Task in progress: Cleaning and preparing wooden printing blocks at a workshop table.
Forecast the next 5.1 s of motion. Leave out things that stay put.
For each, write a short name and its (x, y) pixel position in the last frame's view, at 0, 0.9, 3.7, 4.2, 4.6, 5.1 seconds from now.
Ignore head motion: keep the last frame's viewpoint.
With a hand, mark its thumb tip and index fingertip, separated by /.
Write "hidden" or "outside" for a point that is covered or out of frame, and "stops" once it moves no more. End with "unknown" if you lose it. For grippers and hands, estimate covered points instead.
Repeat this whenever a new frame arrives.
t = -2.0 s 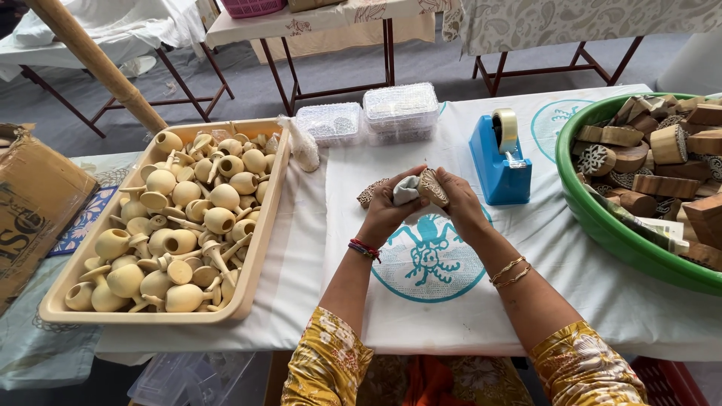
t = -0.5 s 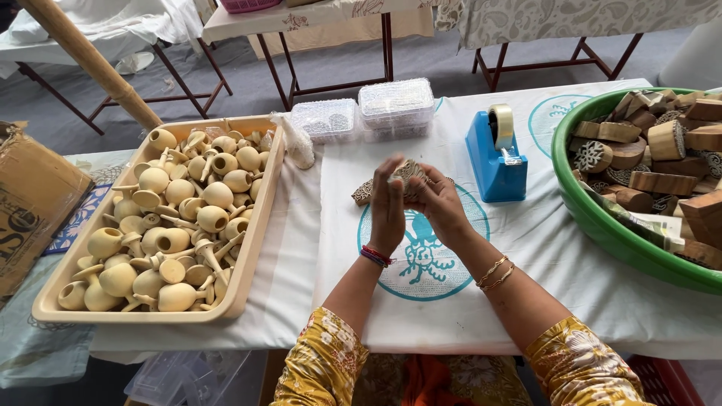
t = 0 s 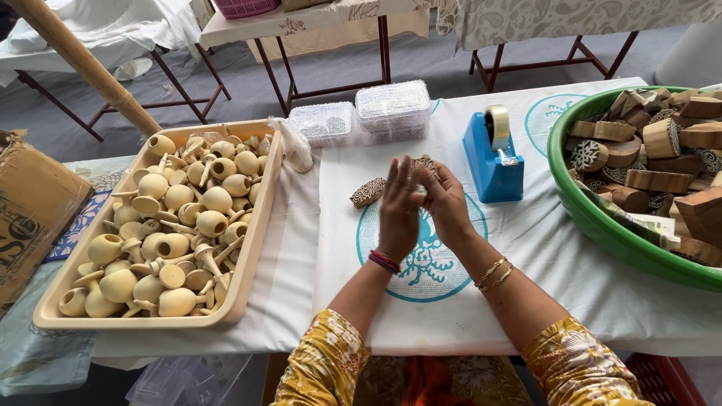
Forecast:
heart-shaped wooden printing block: (424, 169) (441, 182) stops
small grey-white rag: hidden hidden (356, 181) (359, 182) (355, 180) (372, 184)
left hand: (415, 192)/(409, 162) (351, 168)/(355, 176) (366, 168)/(367, 177) (368, 167)/(368, 176) (365, 166)/(366, 173) (386, 172)/(389, 166)
right hand: (427, 170)/(417, 163) (402, 203)/(413, 173) unknown

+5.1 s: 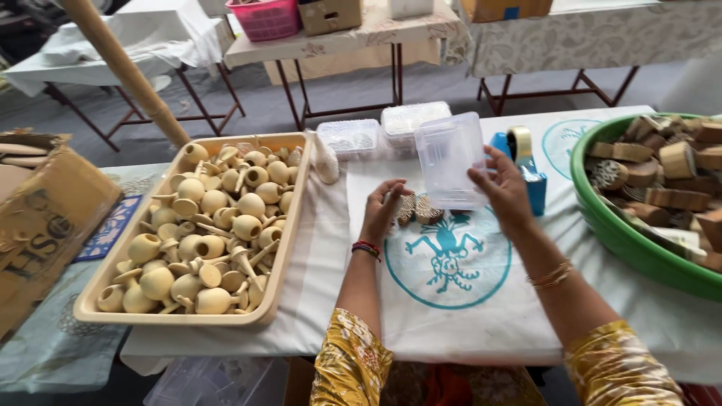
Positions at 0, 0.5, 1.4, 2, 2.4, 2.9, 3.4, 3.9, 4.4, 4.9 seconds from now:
small grey-white rag: (388, 197) (406, 210) (360, 199) (379, 203) (389, 205) hidden hidden hidden (419, 221) (416, 210)
empty clear plastic box: (452, 161) (451, 188) (421, 241) (399, 230) (409, 226) (407, 226) (405, 227) (406, 227) (398, 229) (398, 230)
left hand: (403, 186)/(404, 181) (424, 209)/(415, 182) (388, 208)/(381, 191) (443, 225)/(429, 196) (394, 202)/(377, 184) (386, 206)/(380, 184) (389, 206)/(373, 185) (403, 212)/(394, 188) (421, 228)/(417, 223) (413, 217)/(418, 214)
right hand: (474, 171)/(478, 151) (504, 163)/(479, 156) (459, 269)/(427, 213) (439, 259)/(428, 197) (434, 261)/(429, 198) (433, 260)/(427, 198) (427, 261)/(422, 199) stops

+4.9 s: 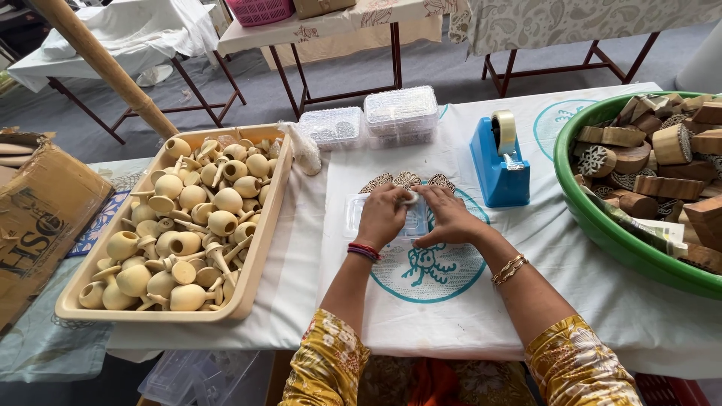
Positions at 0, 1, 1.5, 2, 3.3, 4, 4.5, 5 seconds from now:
small grey-white rag: (407, 197) (372, 225) (408, 206) (381, 196) (418, 211) (361, 196) (400, 219) (382, 221)
left hand: (405, 204)/(409, 200) (378, 231)/(381, 224) (402, 212)/(408, 205) (374, 200)/(378, 195) (418, 218)/(414, 215) (361, 197)/(360, 195) (401, 226)/(399, 215) (359, 171)/(341, 160)
right hand: (417, 250)/(415, 187) (416, 252)/(412, 188) (415, 250)/(413, 188) (415, 250)/(413, 188) (417, 250)/(414, 188) (416, 250)/(412, 188) (417, 251)/(412, 189) (401, 257)/(387, 209)

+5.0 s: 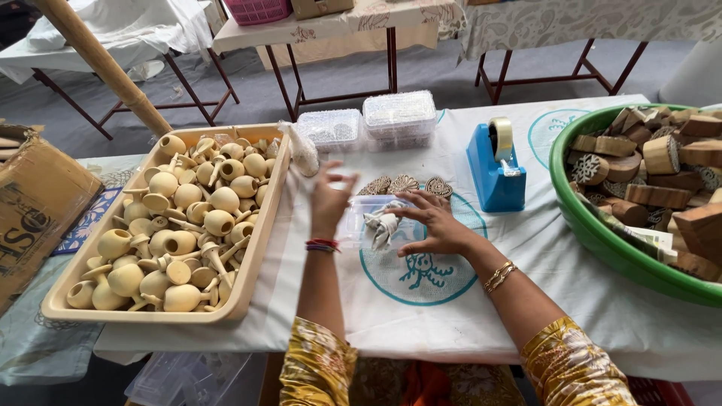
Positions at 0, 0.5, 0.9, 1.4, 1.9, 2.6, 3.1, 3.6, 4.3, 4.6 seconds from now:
small grey-white rag: (381, 227) (381, 227) (381, 227) (381, 227) (381, 227) (414, 193) (473, 164) (406, 199) (394, 211) (422, 198)
empty clear plastic box: (381, 219) (381, 219) (381, 219) (381, 219) (381, 219) (381, 215) (426, 203) (408, 215) (414, 217) (414, 217)
white bubble-wrapped figurine: (302, 151) (299, 149) (262, 125) (262, 107) (265, 107) (264, 127) stops
left hand: (359, 173)/(340, 161) (296, 130)/(286, 133) (253, 106)/(245, 110) (274, 121)/(258, 109) (280, 130)/(250, 114) (361, 246)/(360, 183) (408, 238)/(406, 187) (394, 255)/(383, 181) (386, 226)/(376, 189) (396, 254)/(387, 189)
right hand: (400, 261)/(386, 211) (393, 250)/(384, 215) (393, 247)/(386, 213) (393, 247)/(385, 213) (392, 247)/(383, 213) (412, 202)/(413, 189) (474, 163)/(472, 154) (407, 215)/(400, 205) (403, 232)/(391, 218) (417, 214)/(420, 201)

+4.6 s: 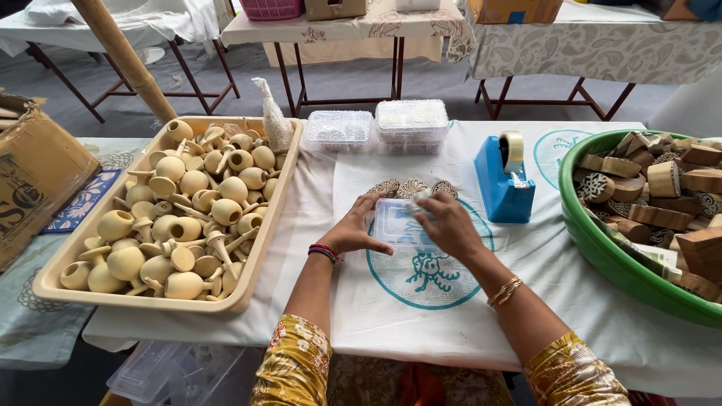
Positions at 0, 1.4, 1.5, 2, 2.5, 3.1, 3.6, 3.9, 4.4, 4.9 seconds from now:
small grey-white rag: (421, 203) (445, 232) (422, 231) (418, 209) (388, 228) (444, 234) (407, 203) (457, 217) (392, 217) (461, 234)
empty clear plastic box: (411, 222) (418, 226) (421, 226) stops
right hand: (415, 218)/(418, 206) (438, 235)/(441, 229) (419, 248)/(418, 239) (415, 216)/(419, 210) (396, 248)/(388, 237) (438, 235)/(439, 226) (403, 219)/(399, 212) (449, 218)/(452, 215) (393, 232)/(390, 224) (458, 228)/(463, 225)

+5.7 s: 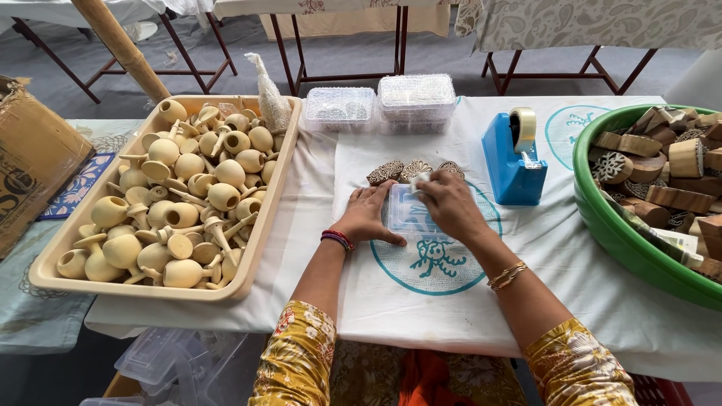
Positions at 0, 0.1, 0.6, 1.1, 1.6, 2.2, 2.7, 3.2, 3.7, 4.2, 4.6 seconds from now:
small grey-white rag: (420, 183) (408, 183) (450, 217) (401, 213) (453, 198) (425, 193) (392, 210) (459, 181) (409, 195) (426, 221) (441, 183)
empty clear plastic box: (428, 210) (432, 210) (430, 210) (435, 210) (432, 212) (434, 212) (446, 207) (441, 206) (447, 208) (447, 208) (439, 205)
left hand: (402, 249)/(392, 181) (402, 248)/(392, 181) (402, 248)/(393, 180) (403, 249)/(394, 181) (404, 249)/(395, 180) (405, 247)/(396, 180) (410, 244)/(407, 173) (413, 245)/(406, 172) (413, 246)/(404, 176) (415, 247)/(405, 178) (415, 241)/(405, 171)
right hand: (419, 195)/(418, 187) (409, 200)/(407, 190) (451, 232)/(443, 225) (403, 222)/(400, 211) (441, 209)/(443, 200) (425, 204)/(420, 193) (397, 225)/(388, 211) (446, 188)/(450, 179) (406, 213)/(406, 203) (426, 232)/(414, 215) (431, 197)/(435, 181)

